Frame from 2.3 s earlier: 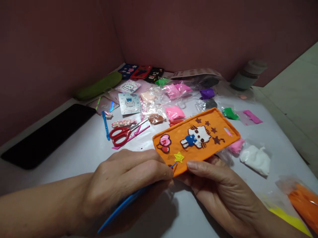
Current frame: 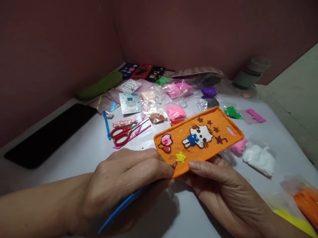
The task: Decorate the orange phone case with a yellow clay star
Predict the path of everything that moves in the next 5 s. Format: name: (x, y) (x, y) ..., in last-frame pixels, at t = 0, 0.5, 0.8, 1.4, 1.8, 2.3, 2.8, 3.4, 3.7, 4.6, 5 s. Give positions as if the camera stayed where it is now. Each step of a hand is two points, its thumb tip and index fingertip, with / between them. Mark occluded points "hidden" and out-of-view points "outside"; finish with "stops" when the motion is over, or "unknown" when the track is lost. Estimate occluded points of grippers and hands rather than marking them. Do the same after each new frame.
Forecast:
orange decorated phone case: (198, 140) (198, 140) (197, 140) (189, 149) (180, 175) (171, 183) (166, 143) (168, 151) (164, 158) (163, 174) (164, 174)
blue plastic sculpting knife: (135, 195) (135, 195) (135, 192) (122, 141) (132, 120) (125, 119) (111, 105) (98, 159) (113, 180) (139, 214) (140, 217)
left hand: (163, 176)/(171, 185) (164, 180)/(171, 187) (165, 177)/(172, 181) (154, 138)/(166, 135) (155, 110)/(166, 123) (157, 121)/(155, 119) (140, 98)/(140, 99) (147, 162)/(164, 163) (157, 179)/(170, 177) (161, 179)/(187, 185) (171, 184)/(186, 183)
right hand: (190, 160)/(191, 127) (190, 161)/(192, 126) (190, 161)/(192, 129) (192, 171)/(183, 135) (205, 224)/(173, 184) (197, 196)/(170, 166) (190, 181)/(175, 143) (188, 177)/(176, 146) (188, 175)/(177, 150) (187, 184)/(170, 156) (187, 184)/(175, 156)

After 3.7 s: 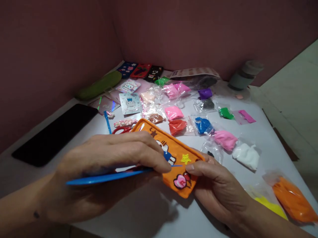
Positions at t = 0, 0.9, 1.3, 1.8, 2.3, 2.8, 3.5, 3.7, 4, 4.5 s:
orange decorated phone case: (163, 156) (163, 169) stops
blue plastic sculpting knife: (124, 175) (145, 200) (145, 202) (146, 203) (144, 202) (144, 201) stops
left hand: (159, 174)/(169, 172) (161, 173)/(183, 178) (169, 176)/(182, 176) (176, 176)/(185, 177) (170, 177)/(184, 177) (166, 178)/(184, 177) (163, 174)/(185, 177) (165, 176)/(185, 178) (165, 179)/(185, 178) (168, 175)/(187, 177)
right hand: (183, 170)/(175, 149) (183, 177)/(168, 154) (183, 177)/(173, 154) (184, 183)/(174, 162) (183, 181)/(171, 158) (182, 178)/(171, 159) (183, 179)/(173, 158) (183, 179)/(171, 155) (181, 179)/(168, 155) (183, 182)/(171, 157)

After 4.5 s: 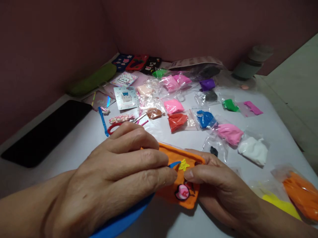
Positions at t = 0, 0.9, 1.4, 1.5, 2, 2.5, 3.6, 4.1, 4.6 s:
left hand: (164, 179)/(188, 178) (162, 182)/(183, 176) (165, 180)/(184, 182) (165, 180)/(183, 181) (163, 180)/(181, 177) (163, 179)/(181, 178) (166, 183)/(189, 182) (165, 184)/(186, 180) (166, 181)/(186, 176)
right hand: (184, 183)/(169, 155) (182, 181)/(169, 154) (182, 181)/(176, 159) (182, 180)/(174, 158) (181, 179)/(172, 156) (181, 177)/(172, 158) (181, 180)/(170, 154) (180, 179)/(172, 156) (180, 177)/(168, 154)

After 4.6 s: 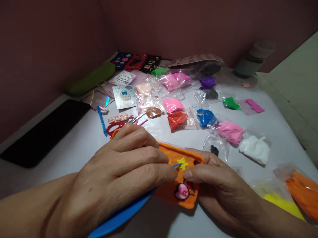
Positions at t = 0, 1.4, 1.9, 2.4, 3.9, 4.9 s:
blue plastic sculpting knife: (134, 208) hidden hidden (128, 191) (128, 179) (128, 179)

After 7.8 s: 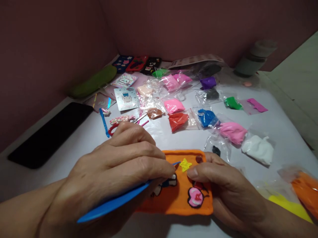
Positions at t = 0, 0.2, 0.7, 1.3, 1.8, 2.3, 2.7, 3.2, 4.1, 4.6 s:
blue plastic sculpting knife: (129, 196) (129, 203) (138, 212) (137, 211) (136, 210) (135, 212) (134, 214) (133, 215) (133, 221) (129, 197)
left hand: (163, 176)/(175, 180) (163, 177)/(179, 176) (176, 194)/(185, 179) (173, 202)/(177, 179) (168, 189)/(182, 177) unknown
right hand: (184, 176)/(190, 179) (185, 175)/(185, 173) (186, 173)/(181, 165) (187, 176)/(184, 168) (186, 175)/(186, 175) (186, 174)/(187, 172) (185, 176)/(191, 177) (184, 175)/(190, 175) (184, 178)/(188, 176) (185, 181)/(183, 175)

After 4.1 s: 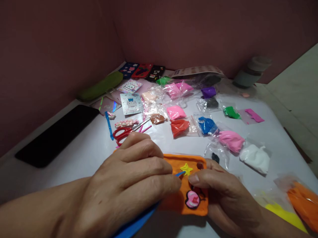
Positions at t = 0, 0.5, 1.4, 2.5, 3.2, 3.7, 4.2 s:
blue plastic sculpting knife: (142, 218) (137, 197) (132, 188) (137, 184) (136, 185) (135, 189) (136, 187)
left hand: (173, 195)/(186, 187) (167, 189)/(179, 191) (162, 182)/(177, 188) (163, 176)/(174, 182) (167, 177)/(171, 184) (166, 181)/(176, 187) (166, 179)/(174, 186)
right hand: (186, 181)/(190, 180) (187, 185)/(185, 179) (187, 184)/(174, 168) (186, 183)/(174, 169) (187, 182)/(176, 170) (186, 181)/(175, 163) (186, 182)/(175, 165)

